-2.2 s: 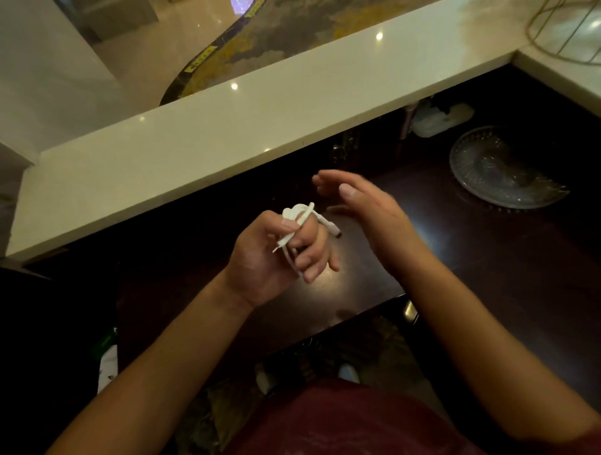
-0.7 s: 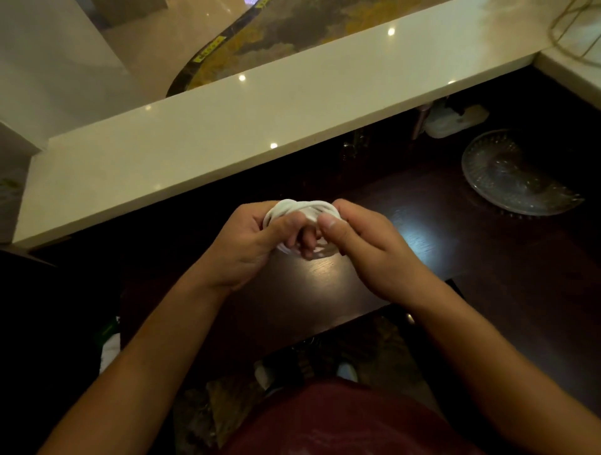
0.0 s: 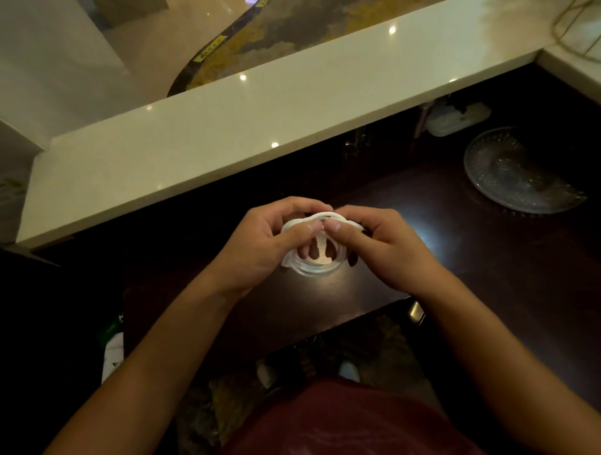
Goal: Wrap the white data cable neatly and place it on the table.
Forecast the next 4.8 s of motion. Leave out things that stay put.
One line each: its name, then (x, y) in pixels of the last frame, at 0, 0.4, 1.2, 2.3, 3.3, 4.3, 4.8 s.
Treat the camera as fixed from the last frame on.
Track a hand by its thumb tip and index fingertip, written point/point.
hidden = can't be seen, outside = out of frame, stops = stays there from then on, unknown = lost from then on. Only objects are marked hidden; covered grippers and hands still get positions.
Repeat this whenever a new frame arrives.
white data cable: (316, 243) (300, 235) (308, 246) (308, 231) (309, 246) (318, 246) (312, 242)
left hand: (320, 222)/(330, 210) (303, 213)/(313, 200) (311, 221)/(324, 213) (306, 208)/(312, 186) (308, 218)/(320, 216) (316, 207)/(328, 219) (325, 222)/(326, 211)
right hand: (328, 222)/(314, 226) (329, 217)/(346, 235) (371, 182)/(368, 220) (317, 252)/(302, 237) (319, 225)/(324, 219) (355, 214)/(343, 213) (332, 217)/(317, 225)

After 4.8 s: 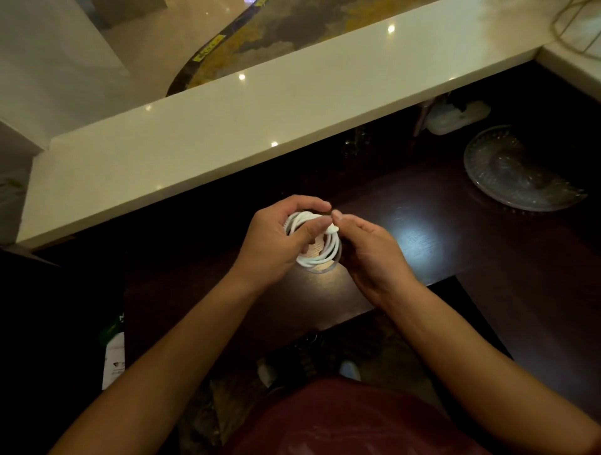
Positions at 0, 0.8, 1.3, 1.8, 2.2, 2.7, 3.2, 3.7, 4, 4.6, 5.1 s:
left hand: (326, 221)/(327, 210) (316, 221)/(329, 204) (318, 228)/(327, 213) (319, 245)/(326, 221) (323, 237)/(324, 215) (321, 239)/(323, 213) (323, 245)/(324, 220) (321, 246)/(326, 222) (312, 245)/(322, 217) (315, 246)/(315, 240) (309, 245)/(315, 231)
right hand: (333, 215)/(318, 223) (323, 242)/(325, 213) (329, 243)/(328, 210) (326, 243)/(323, 222) (327, 230)/(323, 233) (324, 231)/(319, 230) (326, 242)/(317, 240) (316, 240)/(317, 236) (318, 241)/(315, 237) (316, 249)/(312, 238) (313, 243)/(313, 239)

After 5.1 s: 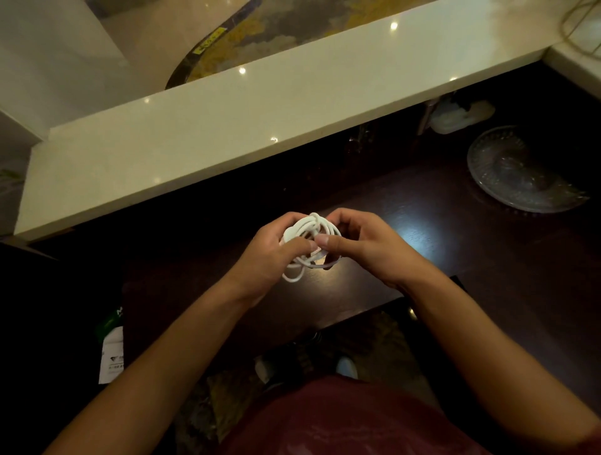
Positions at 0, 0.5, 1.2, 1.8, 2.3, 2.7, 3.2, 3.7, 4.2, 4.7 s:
white data cable: (310, 243) (306, 250) (302, 255) (314, 278) (302, 247) (288, 232) (294, 228) (309, 238) (297, 238) (302, 241)
left hand: (316, 243)/(321, 229) (311, 221)/(313, 227) (299, 221)/(305, 229) (315, 242)/(321, 250) (291, 219)/(289, 222) (264, 207)/(270, 213) (264, 206)/(270, 211) (286, 220)/(284, 233) (256, 207)/(261, 221) (289, 226)/(301, 223)
right hand: (319, 241)/(319, 237) (313, 238)/(316, 234) (316, 234)/(317, 235) (315, 244)/(319, 248) (328, 263)/(312, 266) (308, 265)/(309, 288) (325, 226)/(318, 239) (315, 235)/(314, 230) (309, 244)/(318, 238) (313, 246)/(315, 207)

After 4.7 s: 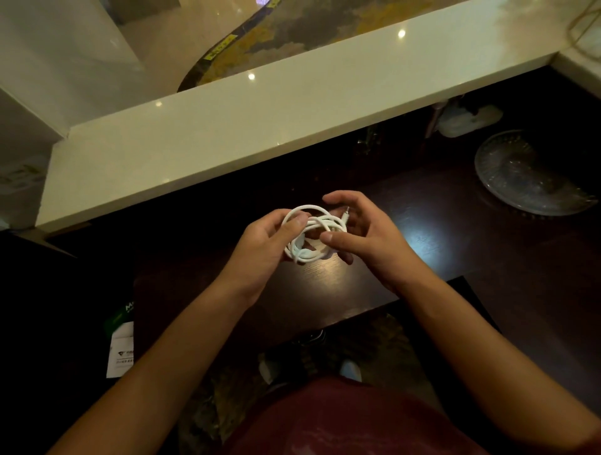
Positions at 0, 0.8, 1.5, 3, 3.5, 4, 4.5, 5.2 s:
white data cable: (313, 234) (286, 214) (298, 227) (309, 231) (314, 226) (318, 236) (310, 241) (308, 250)
left hand: (301, 218)/(312, 216) (285, 208)/(276, 197) (299, 213)/(305, 197) (299, 216)/(306, 201) (287, 214)/(300, 212) (306, 226)/(317, 224) (301, 238)/(311, 227) (301, 246)/(309, 257)
right hand: (324, 238)/(326, 201) (336, 231)/(329, 232) (325, 224)/(318, 213) (333, 230)/(323, 224) (337, 227)/(325, 226) (337, 228)/(325, 226) (328, 219)/(329, 210) (327, 213)/(328, 214)

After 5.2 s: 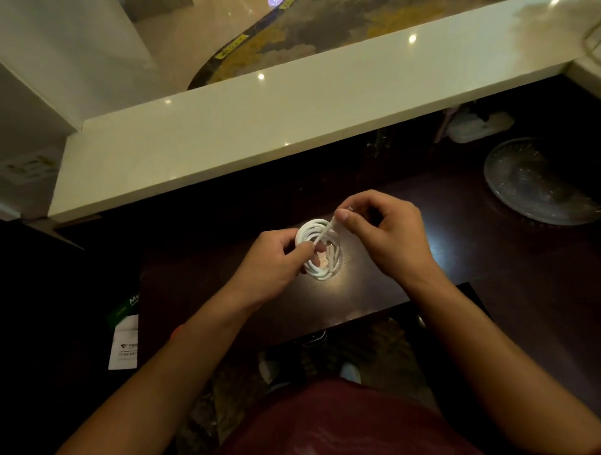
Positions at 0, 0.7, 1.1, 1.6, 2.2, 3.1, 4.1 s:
white data cable: (318, 249) (326, 250) (320, 231) (319, 245) (319, 246) (307, 235) (311, 219)
left hand: (310, 244)/(319, 256) (331, 245)/(335, 242) (320, 217)/(326, 221) (320, 236)/(327, 218) (317, 231)/(324, 221) (298, 214)/(310, 206) (310, 223)/(312, 199)
right hand: (339, 213)/(340, 213) (333, 215)/(332, 213) (324, 223)/(316, 224) (323, 241)/(319, 237) (327, 239)/(319, 239) (314, 235)/(305, 226) (331, 202)/(323, 205)

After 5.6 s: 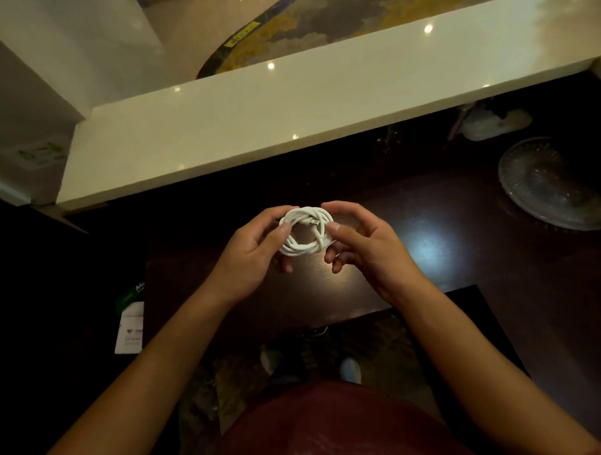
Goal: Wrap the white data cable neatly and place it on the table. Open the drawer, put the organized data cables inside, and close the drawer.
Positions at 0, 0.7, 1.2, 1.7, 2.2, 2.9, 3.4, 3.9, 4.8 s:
white data cable: (306, 231) (181, 321) (184, 325) stops
left hand: (287, 225)/(299, 212) (160, 325)/(163, 311) (163, 328)/(169, 315) (169, 330)/(172, 317) (156, 258)/(148, 225) (319, 278)/(329, 238) (337, 315)/(356, 289) (343, 311)/(361, 292) (342, 311)/(359, 291)
right hand: (328, 228)/(322, 211) (193, 315)/(186, 305) (193, 321)/(190, 311) (197, 323)/(206, 308) (220, 255)/(230, 215) (427, 398)/(506, 401) outside (336, 400)/(362, 412) (313, 334)/(311, 332)

